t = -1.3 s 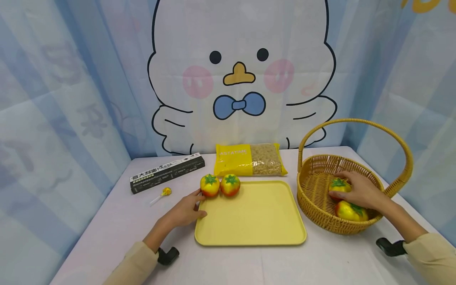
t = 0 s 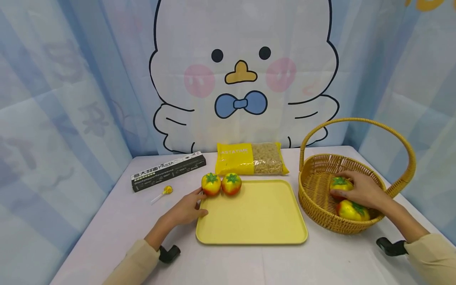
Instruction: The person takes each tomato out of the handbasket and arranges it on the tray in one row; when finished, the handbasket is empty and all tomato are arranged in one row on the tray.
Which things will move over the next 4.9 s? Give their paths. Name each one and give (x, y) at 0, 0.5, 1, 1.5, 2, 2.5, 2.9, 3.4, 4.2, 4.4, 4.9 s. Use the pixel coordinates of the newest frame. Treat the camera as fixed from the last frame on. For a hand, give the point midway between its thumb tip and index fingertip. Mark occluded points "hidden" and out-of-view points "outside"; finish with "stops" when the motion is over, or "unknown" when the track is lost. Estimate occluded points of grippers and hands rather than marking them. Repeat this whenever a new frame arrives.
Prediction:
yellow-red tomato with green top: (341, 188) (340, 185) (335, 184) (328, 181) (320, 178) (311, 175) (302, 173) (291, 174) (274, 177) (270, 178) (264, 180)
right hand: (333, 183) (331, 180) (326, 179) (318, 176) (312, 172) (304, 170) (296, 168) (286, 169) (269, 172) (265, 173) (258, 176)

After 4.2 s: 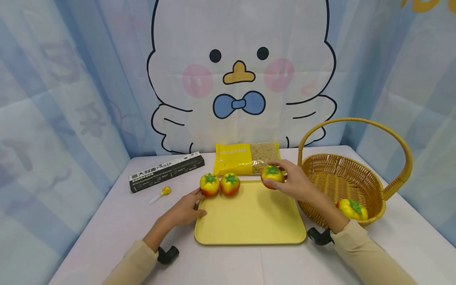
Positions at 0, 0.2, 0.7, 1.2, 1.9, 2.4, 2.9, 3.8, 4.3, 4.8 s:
yellow-red tomato with green top: (273, 177) (269, 178) (262, 180) (257, 181) (252, 182) stops
right hand: (267, 172) (264, 173) (256, 176) (252, 176) (247, 178) (246, 178) (246, 177) (251, 175) (259, 170) (274, 169)

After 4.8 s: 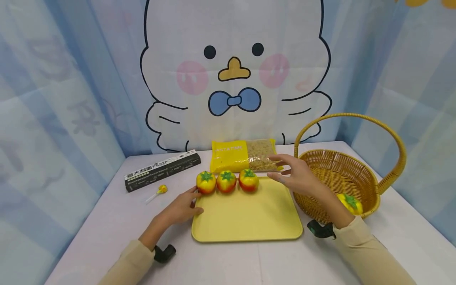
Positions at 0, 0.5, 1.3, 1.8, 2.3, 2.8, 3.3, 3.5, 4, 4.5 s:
yellow-red tomato with green top: (348, 204) (348, 204) (348, 204) (348, 204) (345, 205) (345, 204) (344, 203) (343, 202) (335, 195) (325, 186)
right hand: (270, 166) (293, 171) (324, 185) (334, 193) (336, 201) (335, 203) (335, 201) (334, 199) (327, 192) (317, 183)

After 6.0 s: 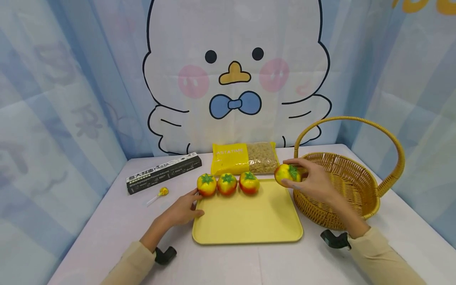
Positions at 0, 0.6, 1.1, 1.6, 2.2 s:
yellow-red tomato with green top: (287, 175) (275, 174) (270, 174) (268, 177) (268, 179)
right hand: (283, 172) (272, 171) (266, 169) (265, 170) (265, 173)

